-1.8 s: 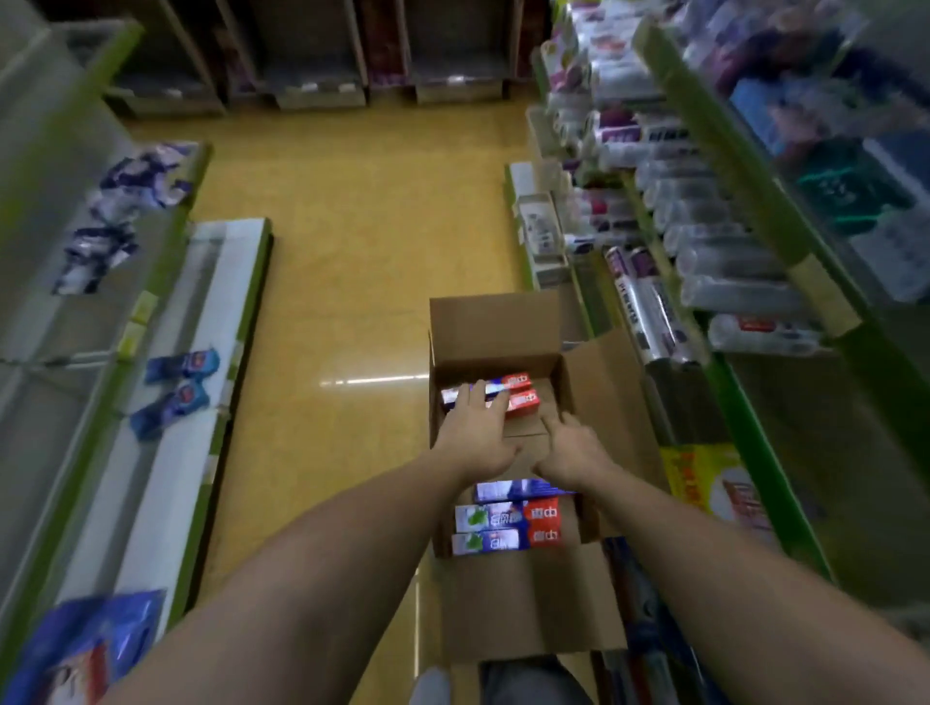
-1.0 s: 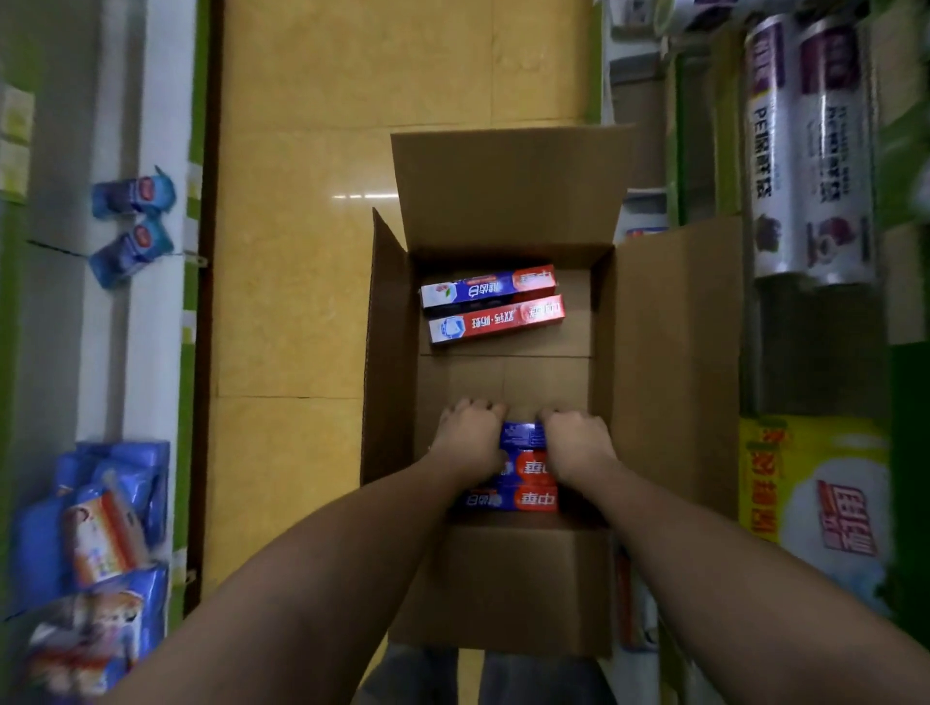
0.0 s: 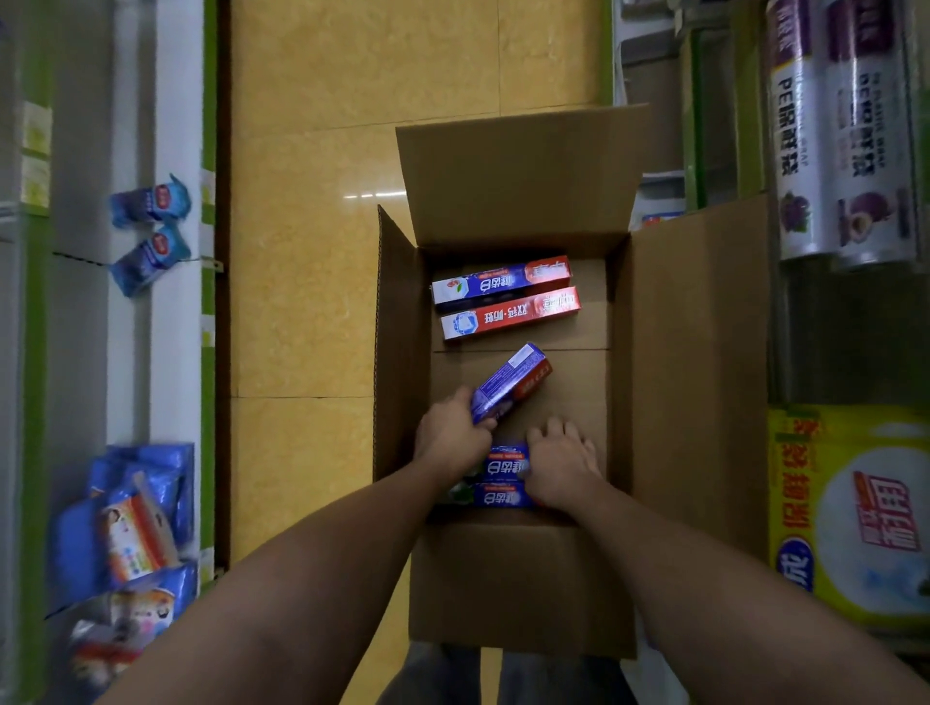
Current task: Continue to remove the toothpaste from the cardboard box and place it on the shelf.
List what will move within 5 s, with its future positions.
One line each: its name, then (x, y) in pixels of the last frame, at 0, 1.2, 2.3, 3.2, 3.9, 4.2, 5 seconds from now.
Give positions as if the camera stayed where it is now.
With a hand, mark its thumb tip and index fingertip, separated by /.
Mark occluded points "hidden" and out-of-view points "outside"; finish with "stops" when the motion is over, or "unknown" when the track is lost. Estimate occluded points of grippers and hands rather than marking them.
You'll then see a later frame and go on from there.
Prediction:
blue and red toothpaste box with cherry picture: (501, 390) outside hidden hidden hidden hidden hidden
blue and red toothpaste box with mint leaf: (501, 464) (539, 365) hidden hidden hidden hidden hidden
left hand: (492, 416)/(474, 387) outside unknown
right hand: (517, 474)/(529, 430) (575, 348)/(659, 420) unknown

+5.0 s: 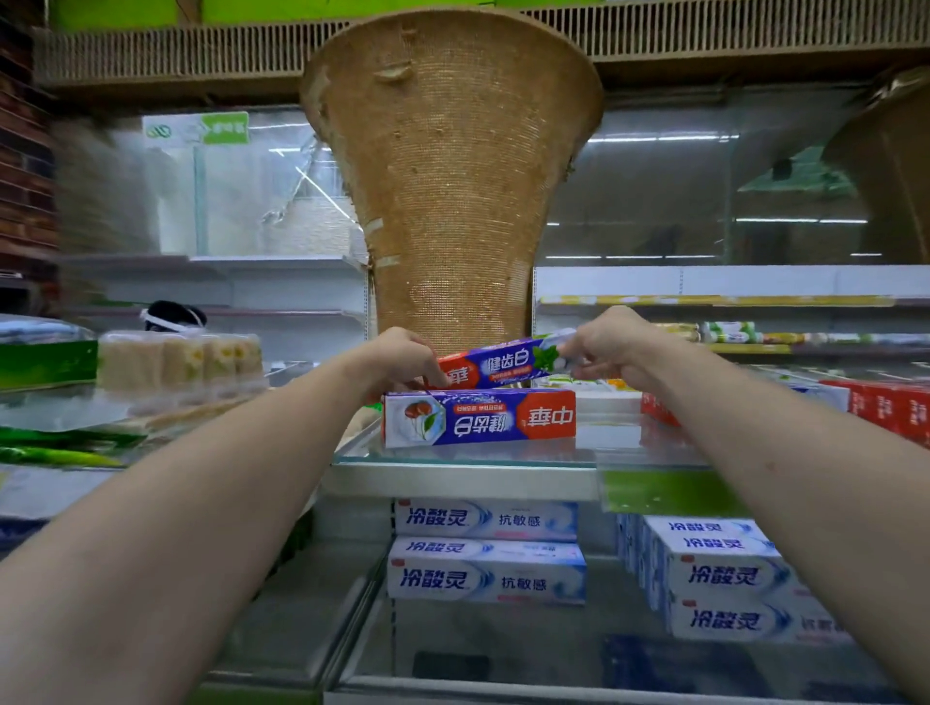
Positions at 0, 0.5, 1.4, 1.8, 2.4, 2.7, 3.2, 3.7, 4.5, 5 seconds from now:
blue and red toothpaste box with cherry picture: (481, 417) (481, 417) (499, 391) (540, 289) (751, 355) (820, 410) (824, 412) (823, 413) (858, 426) hidden
blue and red toothpaste box with mint leaf: (507, 362) (502, 385) (464, 395) stops
left hand: (453, 380)/(442, 371) (454, 367)/(434, 383) (544, 376)/(527, 364) (531, 238)/(509, 249) (689, 361)/(639, 348) (766, 408)/(690, 391) (728, 408)/(697, 399) (715, 404)/(680, 393) (507, 397)/(441, 339) outside
right hand: (557, 350)/(569, 344) (544, 361)/(566, 360) (563, 324)/(571, 342) (565, 346)/(564, 351) (819, 343)/(840, 316) (883, 379)/(895, 368) (864, 400)/(859, 389) (869, 405)/(862, 403) (558, 411)/(549, 346) outside

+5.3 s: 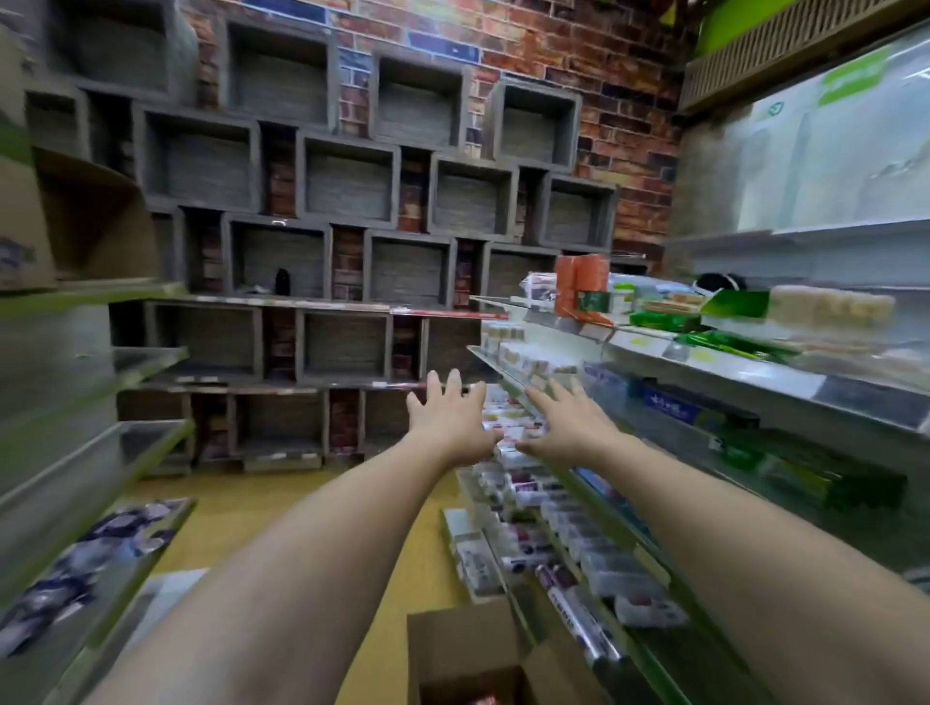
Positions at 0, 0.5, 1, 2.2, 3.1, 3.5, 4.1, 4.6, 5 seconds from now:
blue and red toothpaste box with mint leaf: hidden outside outside outside outside (455, 623) (460, 471) (484, 410) (576, 396)
red toothpaste box: hidden outside outside outside outside (482, 615) (494, 465) (537, 433) (651, 423)
left hand: (503, 427)/(479, 376) (454, 528)/(437, 492) (483, 684)/(465, 650) outside outside (466, 635)/(451, 635) (476, 471)/(466, 469) (507, 408)/(502, 402) (605, 388)/(607, 391)
right hand: (510, 437)/(528, 381) (468, 549)/(483, 505) outside/(493, 678) outside outside (488, 628)/(498, 633) (502, 472)/(504, 486) (566, 424)/(558, 447) (713, 406)/(690, 427)

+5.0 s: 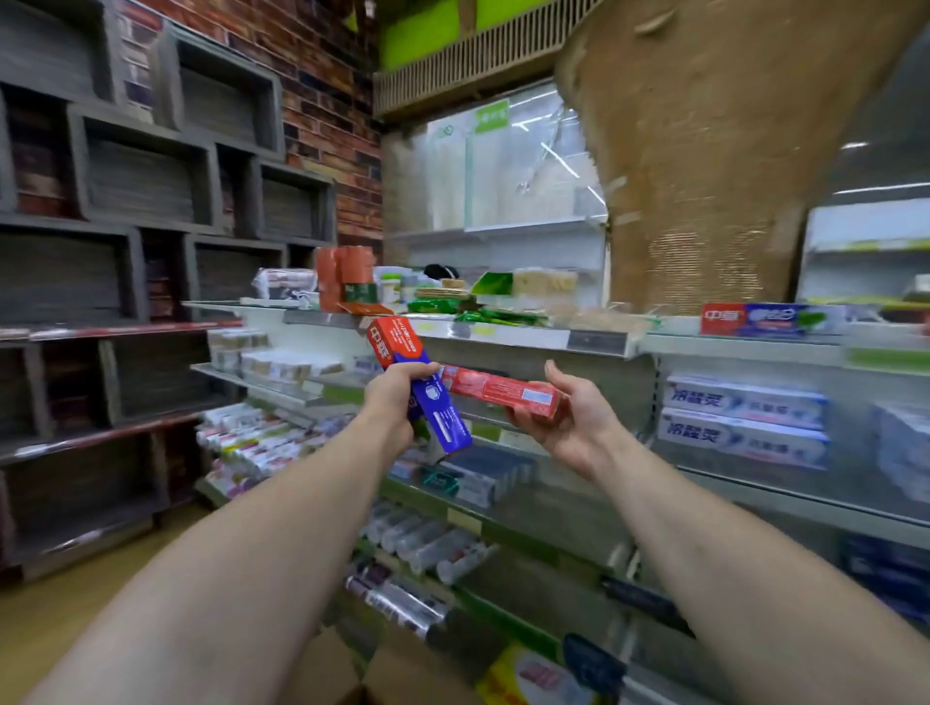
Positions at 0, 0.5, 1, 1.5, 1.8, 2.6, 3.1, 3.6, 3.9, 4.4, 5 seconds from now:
blue and red toothpaste box with mint leaf: (418, 384) (654, 361) outside outside outside outside outside outside outside outside outside
red toothpaste box: (498, 391) (762, 351) outside outside outside outside outside outside outside outside outside
left hand: (445, 370)/(438, 373) (651, 340)/(629, 340) outside/(865, 340) outside outside outside outside outside outside outside outside
right hand: (538, 364)/(523, 386) (837, 335)/(813, 352) outside outside outside outside outside outside outside outside outside

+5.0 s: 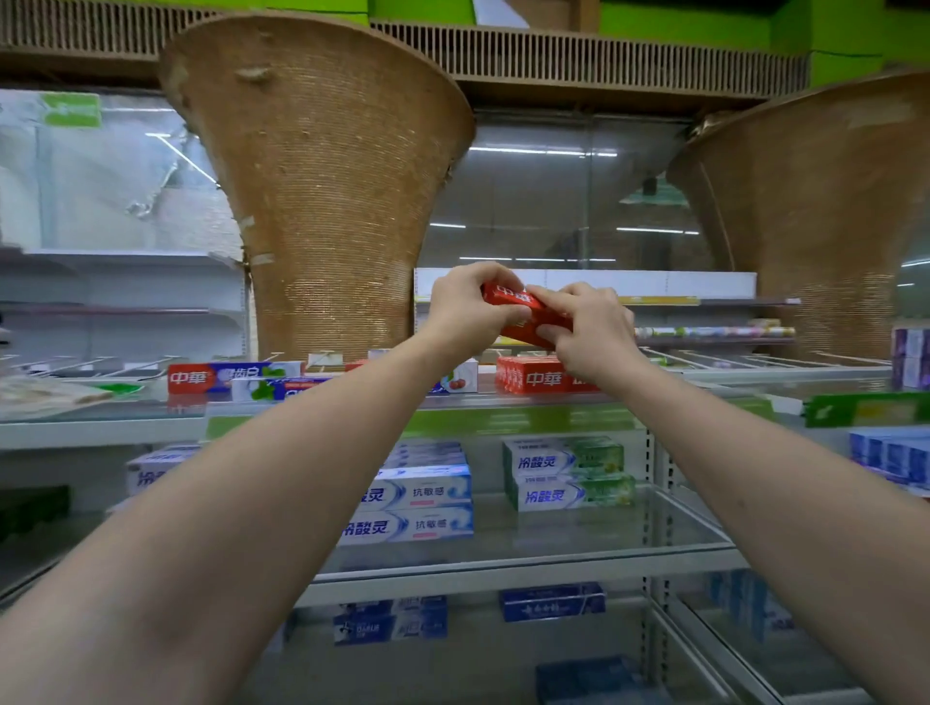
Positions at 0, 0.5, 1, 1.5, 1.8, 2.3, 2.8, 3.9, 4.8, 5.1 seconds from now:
blue and red toothpaste box with mint leaf: (291, 388) (291, 388) (291, 388) (291, 388) (291, 388) (278, 390) (157, 329) (181, 355) (212, 375) (213, 373)
red toothpaste box: (530, 313) (597, 341) (595, 376) (591, 377) (591, 377) (591, 377) (591, 377) hidden hidden hidden
left hand: (528, 308)/(520, 284) (564, 324)/(530, 317) (542, 366)/(539, 364) (527, 331)/(506, 307) (420, 335)/(399, 307) (260, 386)/(272, 362) (242, 342)/(240, 299) (159, 341)/(138, 350) (191, 359)/(170, 362) (197, 363)/(175, 365)
right hand: (538, 318)/(529, 279) (626, 332)/(676, 314) (637, 371)/(662, 372) (608, 331)/(641, 306) (466, 339)/(476, 325) (344, 392)/(352, 367) (232, 287)/(268, 247) (270, 329)/(283, 346) (273, 365)/(288, 358) (261, 364)/(283, 354)

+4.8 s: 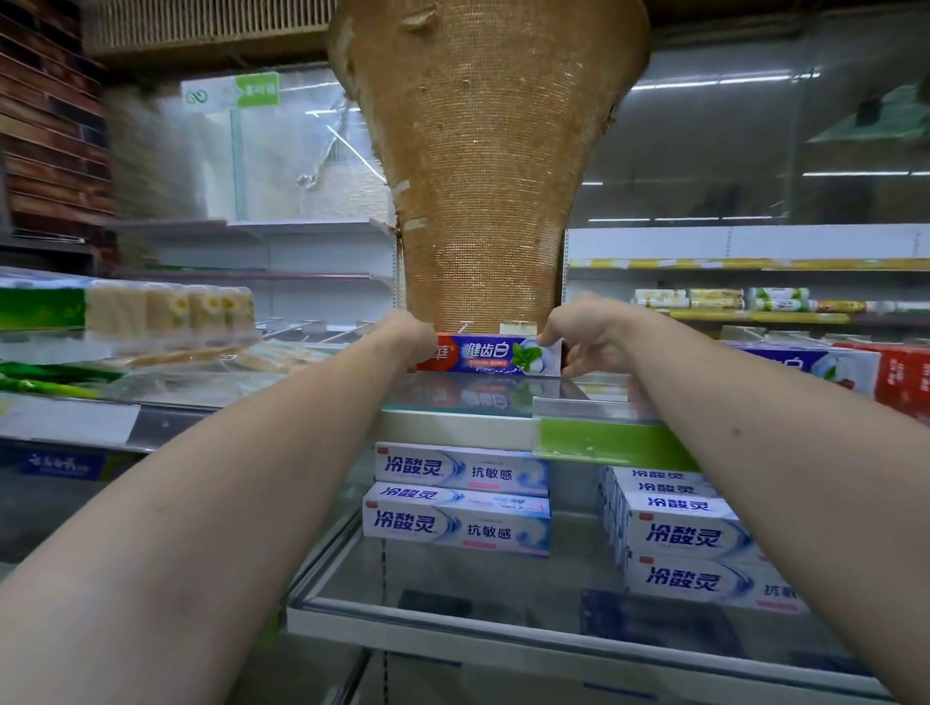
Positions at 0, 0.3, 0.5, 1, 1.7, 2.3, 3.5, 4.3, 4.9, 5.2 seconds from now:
left hand: (438, 330)/(416, 333) (443, 336)/(420, 337) (440, 336)/(418, 336) (420, 332)/(404, 339) (373, 295)/(353, 258) outside outside outside outside outside
right hand: (540, 342)/(546, 333) (528, 341)/(540, 328) (542, 329)/(550, 325) (539, 320)/(550, 324) (429, 309)/(444, 270) outside outside outside outside outside

